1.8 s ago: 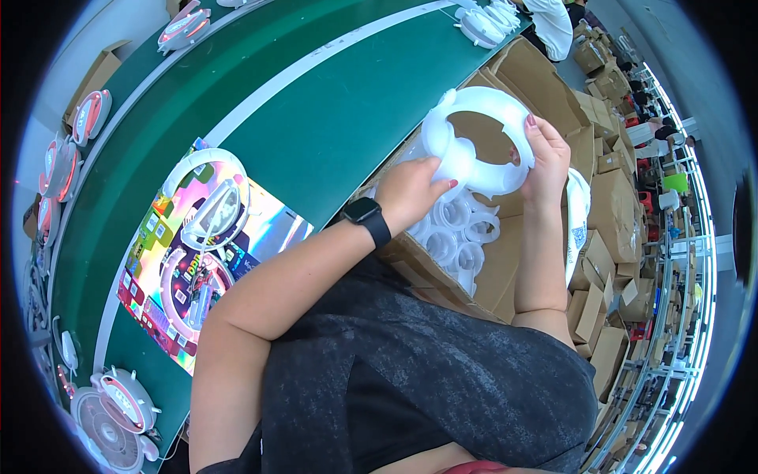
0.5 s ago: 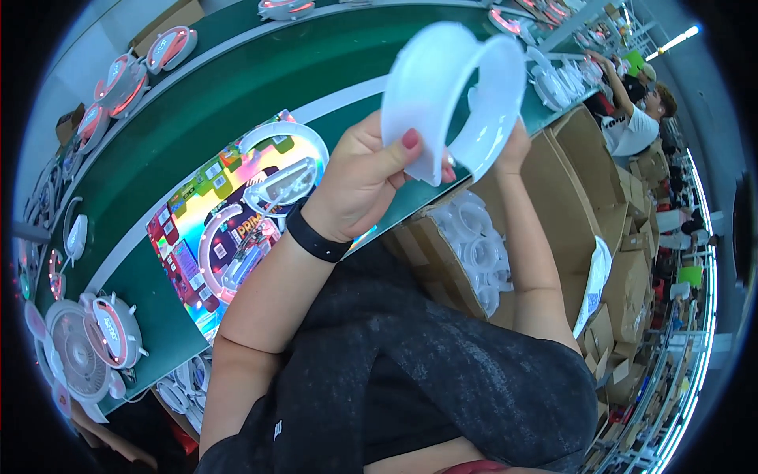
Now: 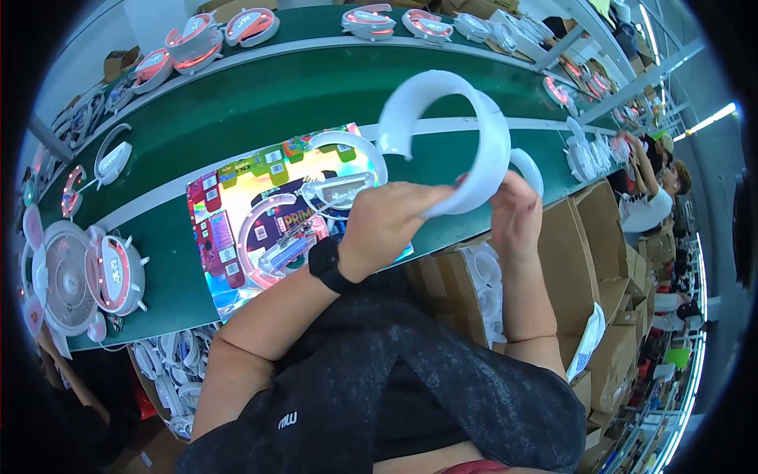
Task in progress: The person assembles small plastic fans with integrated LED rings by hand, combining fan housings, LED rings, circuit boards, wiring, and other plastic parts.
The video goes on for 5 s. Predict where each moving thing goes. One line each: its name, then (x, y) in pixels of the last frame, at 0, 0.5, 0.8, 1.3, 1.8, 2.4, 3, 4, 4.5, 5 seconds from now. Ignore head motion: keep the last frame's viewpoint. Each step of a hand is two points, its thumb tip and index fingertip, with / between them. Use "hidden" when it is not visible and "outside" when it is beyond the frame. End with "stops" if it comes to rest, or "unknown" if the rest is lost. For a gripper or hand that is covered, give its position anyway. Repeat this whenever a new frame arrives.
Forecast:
translucent C-shaped diffuser ring: (448, 142) (312, 181) (321, 210) (286, 236) (291, 246) (309, 267) (314, 265) (312, 259) (304, 260) (308, 272)
red-lit LED ring housing: (280, 239) (280, 239) (280, 239) (289, 246) (294, 252) (313, 267) (315, 264) (314, 259) (307, 260) (310, 269)
left hand: (432, 208)/(445, 190) (321, 255)/(305, 211) (272, 229)/(281, 194) (303, 283)/(252, 225) (310, 306)/(258, 248) (291, 233)/(286, 215) (326, 249)/(320, 237) (290, 247)/(288, 229) (276, 230)/(272, 208) (291, 230)/(299, 229)
right hand: (498, 187)/(482, 171) (350, 235)/(345, 218) (342, 232)/(329, 186) (317, 274)/(288, 263) (328, 293)/(309, 275) (344, 243)/(336, 228) (341, 243)/(334, 230) (347, 251)/(338, 238) (344, 242)/(339, 227) (355, 249)/(350, 230)

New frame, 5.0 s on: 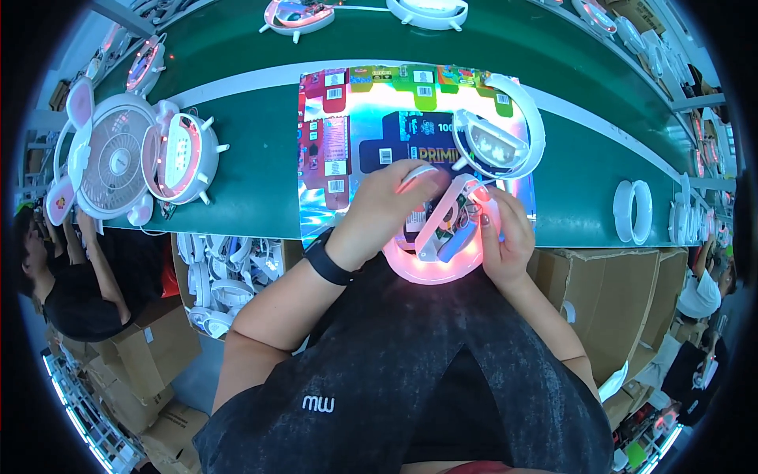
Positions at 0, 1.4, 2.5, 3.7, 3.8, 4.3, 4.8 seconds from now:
translucent C-shaped diffuser ring: (436, 228) (445, 195) (627, 105) (655, 131) stops
red-lit LED ring housing: (438, 225) (445, 195) (627, 105) (655, 131) stops
white G-shaped cover with display: (496, 128) (486, 149) (634, 101) (660, 126) stops
red-lit LED ring housing: (297, 15) (297, 15) (297, 15) (463, 80) (417, 144) (366, 195) (370, 175)
white G-shaped cover with display: (429, 11) (429, 11) (429, 11) (540, 79) (519, 120) (485, 130) (485, 130)
left hand: (432, 172)/(430, 170) (402, 117)/(409, 141) (399, 143)/(397, 123) (437, 127)/(436, 111) (403, 191)/(396, 180) (407, 215)/(412, 183) (401, 197)/(416, 159)
right hand: (484, 216)/(488, 194) (455, 188)/(460, 151) (615, 102)/(623, 88) (542, 123)/(551, 112) (525, 171)/(533, 157) (441, 207)/(445, 195) (421, 193)/(427, 180)

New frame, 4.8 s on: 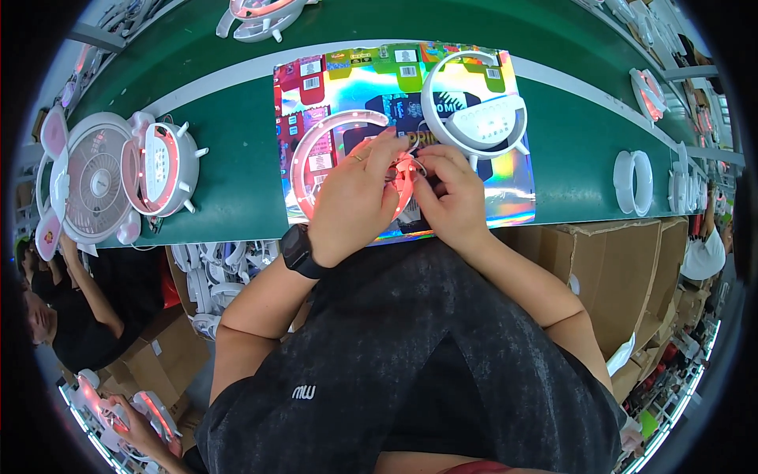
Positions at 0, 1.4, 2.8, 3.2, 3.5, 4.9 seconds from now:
left hand: (391, 185)/(403, 142) (398, 171)/(402, 161) (388, 171)/(385, 161) (384, 178)/(388, 163) (385, 174)/(392, 162) (391, 186)/(391, 168)

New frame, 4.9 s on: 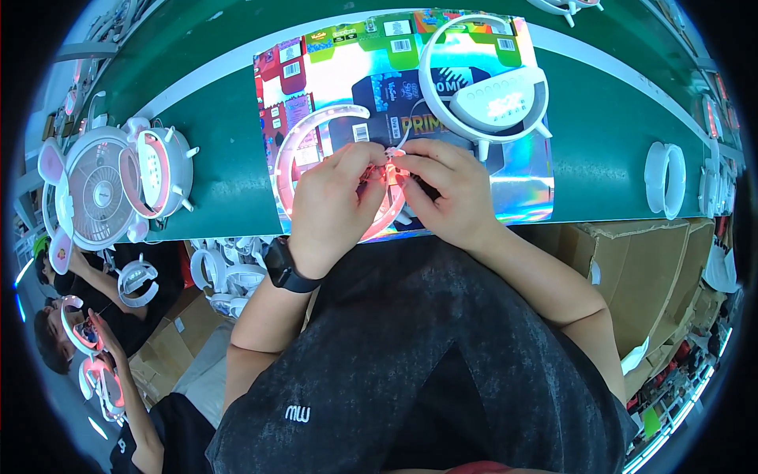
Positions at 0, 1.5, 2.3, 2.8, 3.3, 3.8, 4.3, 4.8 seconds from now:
translucent C-shaped diffuser ring: (664, 180) (664, 180) (664, 180) (664, 180) (668, 179) (675, 258) (660, 289) (684, 276)
translucent C-shaped diffuser ring: (664, 180) (664, 180) (664, 180) (664, 180) (667, 178) (668, 239) (631, 257) (633, 209)
red-lit LED ring housing: (339, 173) (338, 178) (337, 181) (339, 179) (364, 155) (397, 166) stops
left hand: (384, 180)/(383, 161) (372, 171)/(379, 156) (380, 172)/(381, 164) (382, 167)/(385, 157) (378, 132)/(384, 117) (637, 208)/(658, 133) (647, 207)/(644, 175) (640, 118)/(613, 74)
right hand: (404, 179)/(399, 162) (403, 194)/(399, 175) (406, 180)/(407, 173) (407, 189)/(411, 180) (652, 193)/(662, 180) (686, 245)/(674, 226) (646, 258)/(648, 221) (646, 248)/(658, 189)

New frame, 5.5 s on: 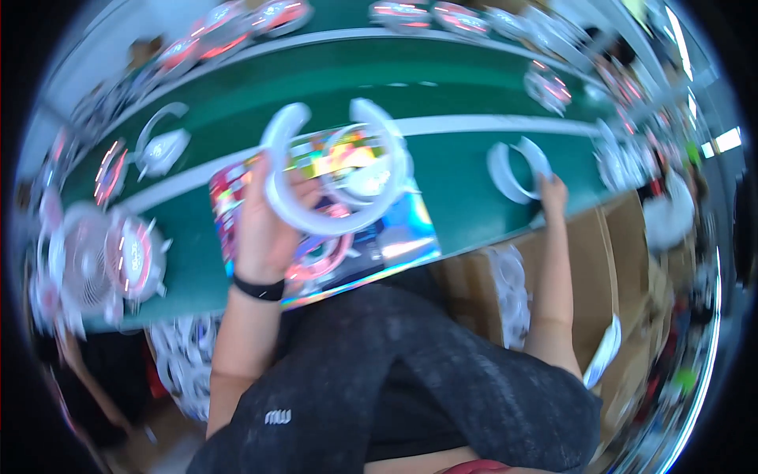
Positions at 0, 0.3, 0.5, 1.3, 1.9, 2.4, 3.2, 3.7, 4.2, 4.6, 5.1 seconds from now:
translucent C-shaped diffuser ring: (335, 172) (285, 191) (256, 225) (262, 245) (268, 241) (291, 265) (318, 260) (322, 266) (331, 272) (279, 252) (279, 247)
red-lit LED ring housing: (310, 243) (310, 243) (310, 243) (301, 238) (302, 234) (316, 260) (328, 263) (331, 266) (339, 271) (288, 251) (285, 245)
white G-shaped cover with display: (362, 168) (362, 168) (362, 168) (362, 168) (362, 168) (362, 168) (362, 168) (362, 168) (362, 168) (359, 165) (357, 153)
left hand: (255, 155)/(289, 154) (249, 172)/(280, 164) (232, 182)/(277, 168) (318, 274)/(265, 223) (316, 272)/(264, 227) (294, 234)/(285, 215) (305, 232)/(309, 219) (302, 226)/(317, 231) (344, 254)/(332, 244) (265, 216)/(275, 232) (256, 222)/(267, 235)
right hand: (543, 174)/(553, 175) (426, 177)/(431, 128) (358, 208)/(344, 195) (328, 264)/(299, 255) (332, 273)/(308, 260) (354, 236)/(353, 219) (367, 237)/(364, 224) (371, 237)/(367, 219) (378, 225)/(362, 217) (359, 204)/(354, 174) (364, 189)/(362, 155)

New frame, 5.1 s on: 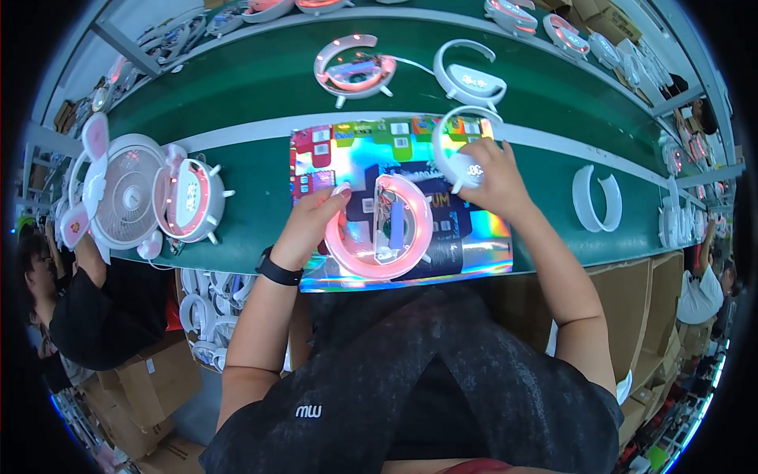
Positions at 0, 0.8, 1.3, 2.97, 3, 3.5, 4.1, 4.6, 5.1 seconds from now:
translucent C-shaped diffuser ring: (379, 229) (305, 75) (404, 78) stops
red-lit LED ring housing: (381, 226) (305, 75) (404, 82) stops
white G-shaped cover with display: (469, 150) (289, 52) (397, 67) (397, 67) (397, 67) hidden hidden hidden hidden
red-lit LED ring housing: (354, 69) (354, 69) (425, 69) (376, 216) (377, 216) (378, 233) stops
white G-shaped cover with display: (470, 73) (505, 85) (524, 84) (458, 177) stops
left hand: (345, 191)/(350, 206) (260, 72)/(275, 80) (410, 102)/(406, 77) (412, 236)/(410, 231) (409, 235)/(407, 230) (408, 242)/(399, 234) (411, 235)/(414, 228) (412, 245)/(417, 234) (410, 243)/(415, 231)
right hand: (461, 187)/(468, 153) (464, 96)/(477, 70) (500, 94)/(507, 84) (430, 250)/(426, 226) (429, 248)/(426, 226) (429, 241)/(428, 236) (427, 244)/(427, 238) (427, 254)/(426, 245) (427, 263)/(423, 247)

